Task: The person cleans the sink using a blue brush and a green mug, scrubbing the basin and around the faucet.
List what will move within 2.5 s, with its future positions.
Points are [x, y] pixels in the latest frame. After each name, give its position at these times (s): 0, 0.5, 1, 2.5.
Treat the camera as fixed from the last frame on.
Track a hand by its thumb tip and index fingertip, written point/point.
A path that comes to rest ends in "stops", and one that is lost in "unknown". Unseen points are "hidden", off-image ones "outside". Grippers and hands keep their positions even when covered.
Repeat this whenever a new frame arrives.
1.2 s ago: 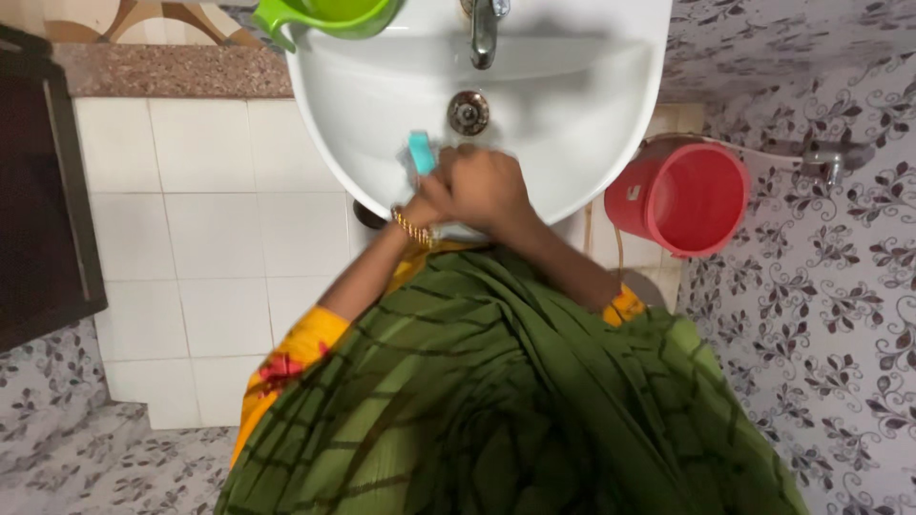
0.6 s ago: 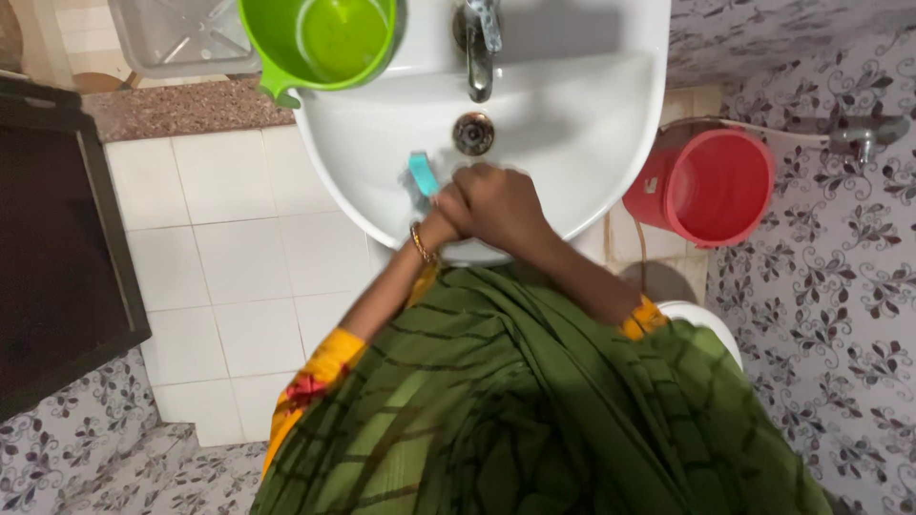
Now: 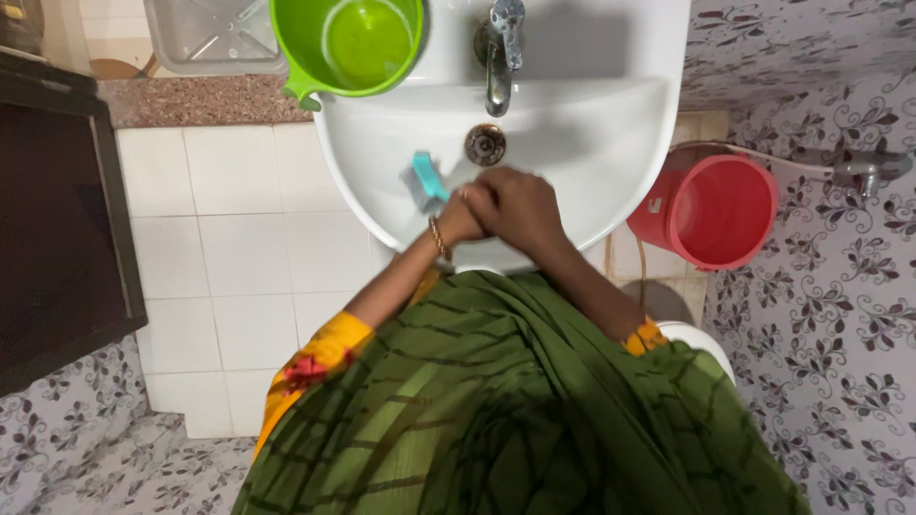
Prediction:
blue scrub brush: [429, 179] [430, 125] [437, 164] [437, 181]
left hand: [503, 218]/[496, 210] [502, 171]/[500, 154] [494, 215]/[493, 198] [509, 209]/[505, 156]
right hand: [462, 192]/[480, 189] [453, 153]/[472, 145] [440, 198]/[467, 189] [446, 203]/[478, 193]

